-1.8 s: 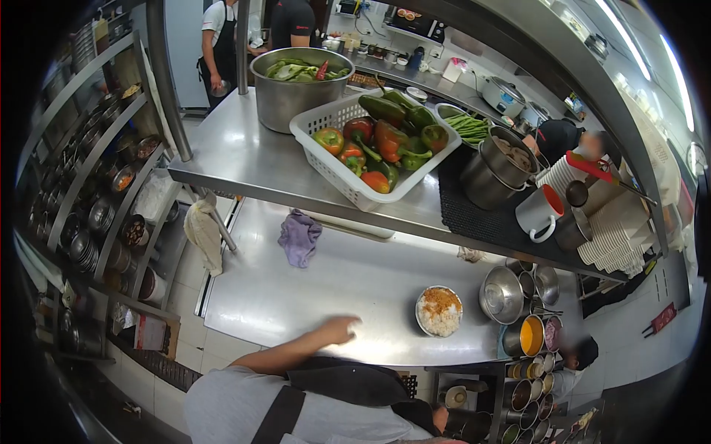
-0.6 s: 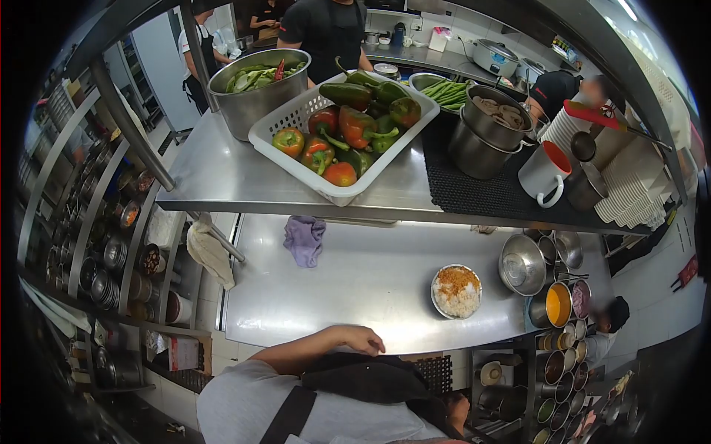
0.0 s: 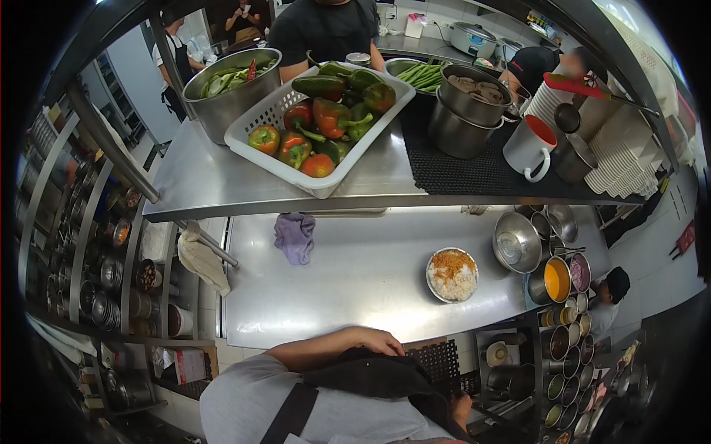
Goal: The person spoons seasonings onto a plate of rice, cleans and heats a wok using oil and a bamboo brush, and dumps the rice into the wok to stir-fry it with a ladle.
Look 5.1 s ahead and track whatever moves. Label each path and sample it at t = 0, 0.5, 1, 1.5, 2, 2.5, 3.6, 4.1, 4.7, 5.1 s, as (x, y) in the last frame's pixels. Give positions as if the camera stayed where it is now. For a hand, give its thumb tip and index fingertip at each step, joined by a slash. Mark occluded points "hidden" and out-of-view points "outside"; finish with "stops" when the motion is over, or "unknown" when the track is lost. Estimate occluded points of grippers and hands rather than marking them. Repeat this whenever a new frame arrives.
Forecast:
left hand: (396, 355)/(402, 354) (390, 351)/(401, 351) (395, 359)/(408, 362) (465, 416)/(467, 417) outside outside outside outside outside outside
right hand: (454, 394)/(457, 390) (454, 387)/(457, 384) (451, 406)/(454, 405) outside outside outside outside outside outside outside

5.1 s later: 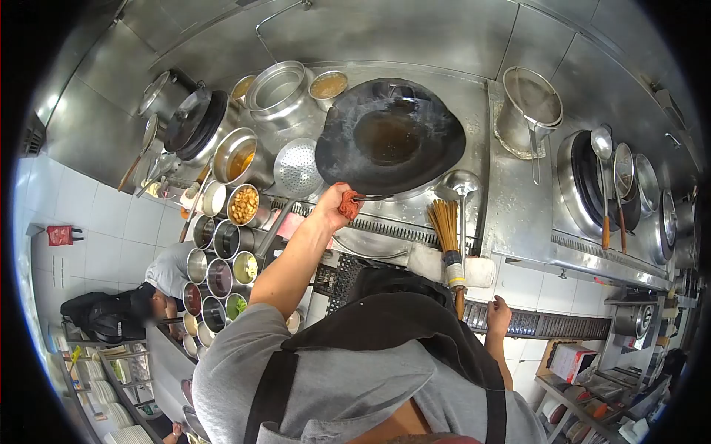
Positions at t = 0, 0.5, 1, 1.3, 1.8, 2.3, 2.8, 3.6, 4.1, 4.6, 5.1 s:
red cloth: (349, 204) (363, 187) (351, 180) (341, 180) (325, 191) (322, 192) (343, 192) (362, 189) (433, 161) (555, 149) (598, 146)
black wok: (390, 137) (404, 131) (376, 121) (368, 124) (362, 138) (362, 140) (378, 135) (394, 130) (465, 98) (567, 113) (591, 108)
left hand: (352, 185)/(350, 184) (370, 179)/(367, 173) (354, 172)/(354, 170) (344, 170)/(341, 172) (330, 177)/(326, 175) (328, 179)/(324, 176) (347, 178)/(342, 177) (363, 174)/(357, 172) (439, 138)/(439, 140) (558, 129)/(564, 138) (598, 128)/(603, 129)
right hand: (490, 300)/(496, 294) (490, 312)/(493, 306) (485, 327)/(490, 324) (483, 329)/(488, 325) (485, 320)/(489, 316) (484, 322)/(487, 318) (483, 317)/(487, 313) (487, 322)/(491, 318) (496, 341)/(497, 338) (505, 363)/(508, 361) (477, 379)/(480, 378)

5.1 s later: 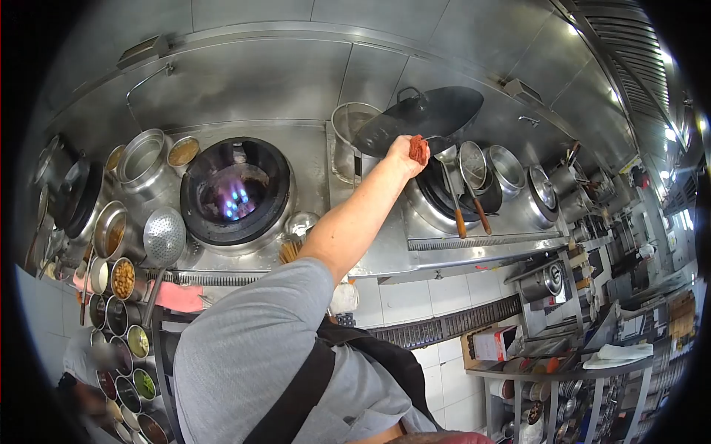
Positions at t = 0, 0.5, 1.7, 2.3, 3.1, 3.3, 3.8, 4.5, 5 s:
red cloth: (418, 150) (412, 148) (202, 255) (193, 243) (146, 309) (146, 313) (194, 384) (149, 391) (117, 367)
black wok: (420, 120) (427, 104) (224, 193) (229, 184) stops
steel ladle with wooden handle: (303, 229) (303, 229) (308, 263) (246, 172) (131, 174) (133, 173) (183, 219) (258, 205) (132, 193)
left hand: (415, 134)/(418, 133) (416, 133)/(427, 141) (202, 242)/(197, 243) (192, 226)/(198, 236) (148, 308)/(143, 303) (147, 311)/(144, 306) (196, 383)/(188, 379) (151, 391)/(147, 381) (118, 368)/(118, 364)
right hand: (394, 393)/(397, 392) (403, 385)/(405, 384) (323, 327)/(329, 311) (253, 247)/(258, 244) (127, 175)/(129, 177) (135, 178)/(136, 180) (200, 227)/(202, 230) (255, 249)/(263, 244) (141, 230)/(143, 213)

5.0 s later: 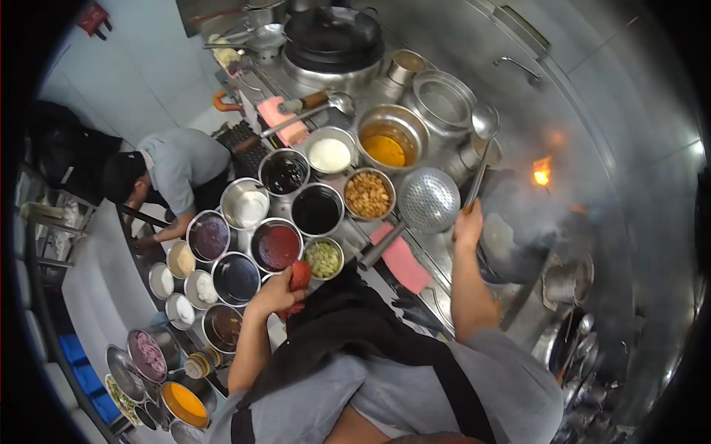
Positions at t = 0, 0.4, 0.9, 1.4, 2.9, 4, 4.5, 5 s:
red cloth: (299, 284) (283, 276) (293, 264) (286, 302) (459, 323) hidden hidden hidden
steel ladle with wooden handle: (480, 166) (456, 110) (464, 122) (508, 184) (504, 330) stops
fine mesh strainer: (582, 277) (582, 277) (582, 277) (582, 277) (582, 277) (574, 238) (585, 280) (583, 279)
left hand: (306, 292)/(297, 277) (296, 277)/(284, 271) (304, 274)/(287, 262) (292, 311)/(283, 292) (466, 330)/(462, 310) (459, 306)/(458, 303) (454, 313)/(454, 307) (441, 301)/(444, 297)
right hand: (464, 207)/(476, 196) (459, 125)/(460, 126) (474, 126)/(473, 128) (516, 206)/(513, 206) (557, 346)/(551, 340) (575, 306)/(574, 302) (582, 337)/(578, 339) (486, 350)/(495, 346)

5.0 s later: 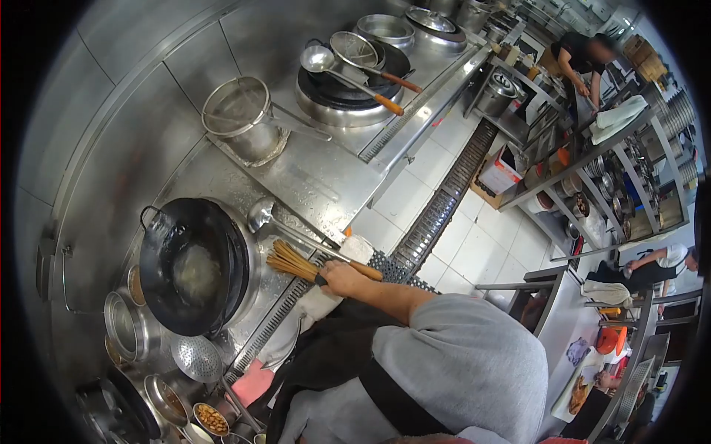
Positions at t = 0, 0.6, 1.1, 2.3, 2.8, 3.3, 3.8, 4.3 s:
red cloth: hidden (263, 397) (226, 367) (200, 344) (202, 343) (193, 347) (192, 368) (171, 362)
black wok: (187, 266) (187, 266) (187, 266) (178, 283) (179, 280) (176, 281) (180, 293) (164, 287)
bamboo wok brush: (302, 265) (300, 264) (300, 265) (186, 252) (199, 264) (189, 310) (222, 239) (224, 309)
left hand: (264, 379)/(261, 370) (266, 384)/(268, 382) (225, 356)/(226, 355) (197, 340)/(196, 337) (200, 338)/(198, 336) (194, 341)/(193, 342) (188, 360)/(189, 359) (175, 360)/(172, 358)
right hand: (324, 284)/(320, 266) (332, 282)/(323, 262) (328, 281)/(324, 263) (178, 252)/(170, 245) (198, 262)/(189, 253) (194, 302)/(184, 291) (250, 244)/(244, 225) (253, 308)/(241, 294)

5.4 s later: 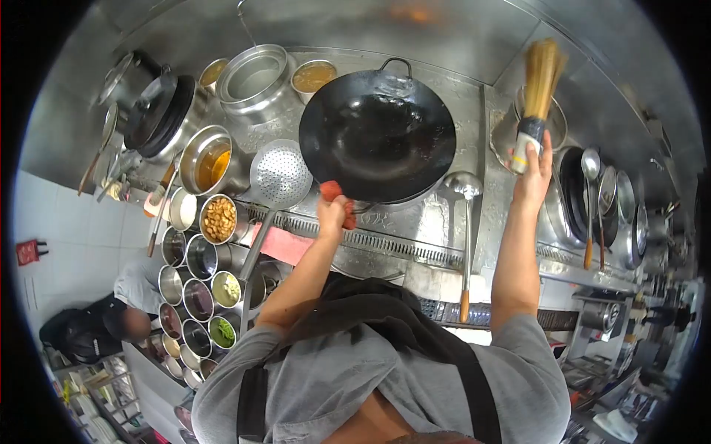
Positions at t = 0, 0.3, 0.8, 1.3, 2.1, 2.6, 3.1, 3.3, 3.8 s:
red cloth: (337, 202) (355, 199) (352, 200) (315, 215) (294, 235) stops
bamboo wok brush: (537, 105) (436, 105) (443, 71) (418, 121) (443, 72) (436, 98) (362, 149) (437, 73) (390, 138)
left hand: (347, 196)/(343, 191) (358, 193)/(354, 189) (357, 190)/(349, 190) (316, 199)/(318, 202) (300, 238)/(291, 234) stops
right hand: (528, 142)/(541, 129) (441, 111)/(456, 108) (453, 103)/(456, 86) (444, 135)/(443, 117) (453, 109)/(459, 90) (451, 124)/(453, 105) (399, 162)/(398, 139) (434, 115)/(446, 100) (422, 151)/(429, 136)

